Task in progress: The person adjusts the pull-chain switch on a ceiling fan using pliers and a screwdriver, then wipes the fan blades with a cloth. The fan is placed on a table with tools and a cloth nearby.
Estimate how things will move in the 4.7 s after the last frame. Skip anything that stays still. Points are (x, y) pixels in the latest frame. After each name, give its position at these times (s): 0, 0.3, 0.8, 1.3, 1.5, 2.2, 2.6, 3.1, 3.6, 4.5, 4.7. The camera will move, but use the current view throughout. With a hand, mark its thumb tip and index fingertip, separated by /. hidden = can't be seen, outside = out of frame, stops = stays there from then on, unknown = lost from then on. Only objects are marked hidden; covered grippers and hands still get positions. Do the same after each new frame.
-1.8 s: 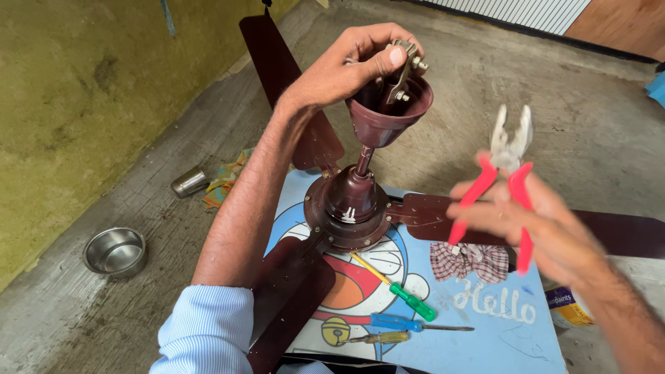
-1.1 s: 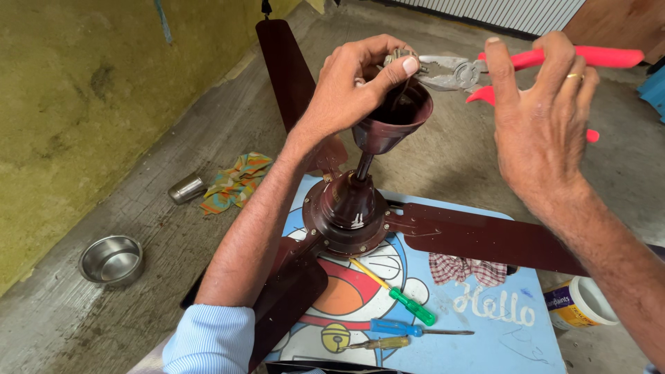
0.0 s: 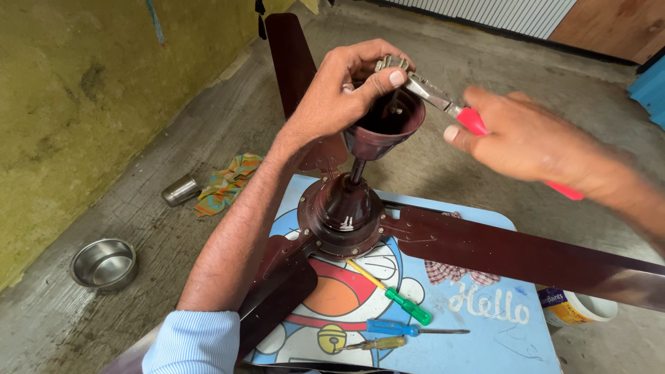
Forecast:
red-handled pliers: (481, 126) (488, 137) (490, 119) (486, 121) (503, 137) (498, 122) (500, 114) (514, 98) (512, 99) (506, 107) (505, 107)
left hand: (404, 78)/(407, 71) (404, 73)/(406, 66) (414, 77)/(418, 65) (412, 80)/(419, 69) (412, 81)/(420, 72) (413, 81)/(428, 54) (415, 110)/(407, 75) (412, 105)/(390, 94) (409, 106)/(391, 93) stops
right hand: (456, 139)/(479, 129) (448, 134)/(467, 152) (464, 130)/(480, 109) (475, 134)/(495, 126) (454, 143)/(485, 149) (472, 133)/(486, 116) (496, 129)/(503, 107) (503, 119)/(513, 85) (502, 118)/(510, 92) (490, 118)/(506, 102) (498, 120)/(502, 110)

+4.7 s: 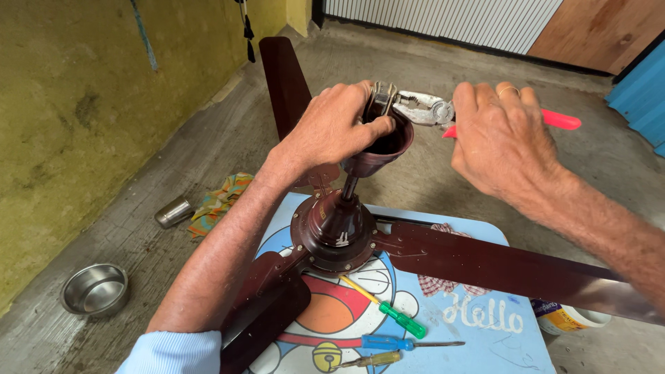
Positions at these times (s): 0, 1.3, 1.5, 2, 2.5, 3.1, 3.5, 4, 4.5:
red-handled pliers: (480, 119) (494, 110) (494, 114) (495, 106) (489, 101) (486, 101) (476, 102) (475, 112) (464, 131)
right hand: (475, 132)/(477, 122) (484, 132)/(479, 83) (482, 131)/(477, 84) (488, 129)/(489, 84) (479, 102)/(495, 91) (481, 104)/(491, 85) (468, 111)/(477, 95) (466, 117)/(472, 111) (437, 141)/(463, 144)

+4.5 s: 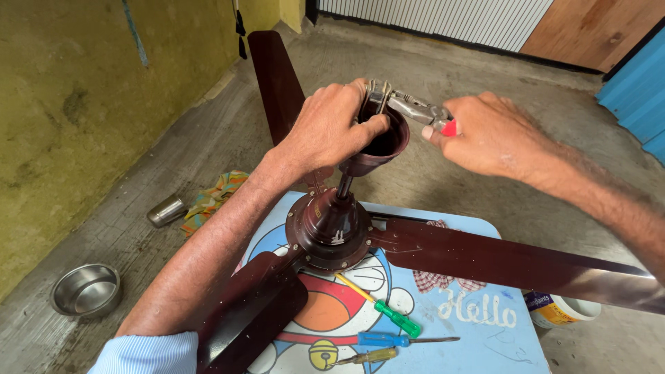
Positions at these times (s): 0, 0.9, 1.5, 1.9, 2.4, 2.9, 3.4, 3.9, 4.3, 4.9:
red-handled pliers: (459, 128) (512, 181) (421, 297) (420, 290) (412, 284) (405, 290) stops
left hand: (383, 120)/(363, 111) (385, 113)/(371, 98) (373, 89)/(352, 85) (362, 80)/(345, 66) (288, 110)/(311, 101) (322, 245)/(307, 175) (278, 276)/(254, 220) (252, 316)/(231, 265) (254, 309)/(232, 273) (253, 312)/(230, 279)
right hand: (432, 137)/(458, 141) (454, 179)/(454, 186) (402, 299)/(404, 289) (398, 288)/(399, 271) (395, 295)/(393, 270) (412, 193)/(404, 185) (370, 92)/(353, 83) (394, 64)/(418, 66) (447, 184)/(453, 186) (448, 198)/(440, 188)

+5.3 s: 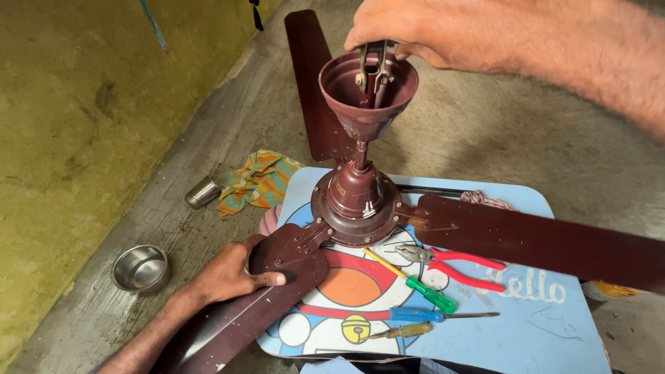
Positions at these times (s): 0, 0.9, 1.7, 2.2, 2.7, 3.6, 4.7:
maroon ceiling fan: (356, 193) (365, 204) (363, 198) (363, 194) (362, 198) stops
red and white checked cloth: (484, 202) (484, 202) (484, 202) (484, 202) (484, 202) (484, 202) (451, 173)
left hand: (284, 283)/(270, 242) (289, 269)/(272, 235) (289, 271)/(270, 239) (289, 268)/(269, 239) (283, 263)/(265, 236) (281, 258)/(263, 231) (308, 284)/(276, 226)
right hand: (399, 58)/(350, 54) outside (371, 66)/(347, 41) (396, 60)/(381, 22) (373, 67)/(359, 52) outside (466, 168)/(465, 156)

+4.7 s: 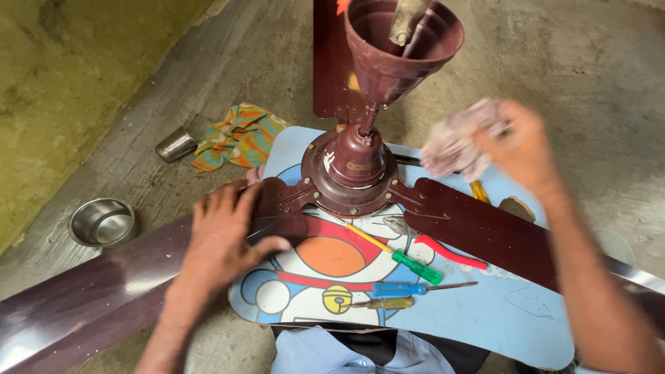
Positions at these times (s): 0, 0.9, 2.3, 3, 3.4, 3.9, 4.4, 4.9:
maroon ceiling fan: (353, 161) (348, 157) (327, 157) (293, 156) (294, 155) (288, 153) stops
red and white checked cloth: (464, 140) (432, 185) (448, 178) (528, 187) (431, 164) (560, 187) (453, 170) (587, 199)
left hand: (288, 247)/(255, 181) (308, 245)/(295, 188) (385, 188)/(400, 162) (354, 178)/(367, 148) (366, 192)/(364, 148) (356, 178)/(361, 145) stops
right hand: (472, 136)/(473, 122) (451, 201)/(426, 184) (408, 210)/(419, 187) (493, 207)/(494, 189) (403, 188)/(400, 177) (527, 192)/(528, 175) (429, 199)/(426, 188) (564, 191)/(570, 185)

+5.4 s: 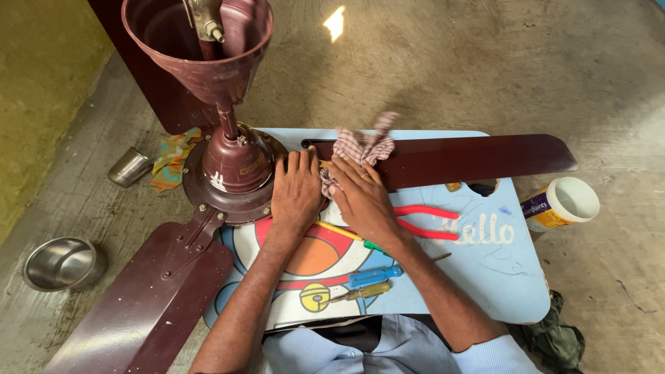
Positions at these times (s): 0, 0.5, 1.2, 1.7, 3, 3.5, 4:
red and white checked cloth: (359, 152) (535, 146) (484, 154) (460, 173) (460, 173) (465, 174) (389, 170)
right hand: (337, 190)/(334, 165) (520, 165)/(516, 148) (476, 160)/(488, 144) (352, 179)/(355, 172) (341, 174)/(351, 172) (431, 168)/(439, 162) (341, 190)/(345, 183)

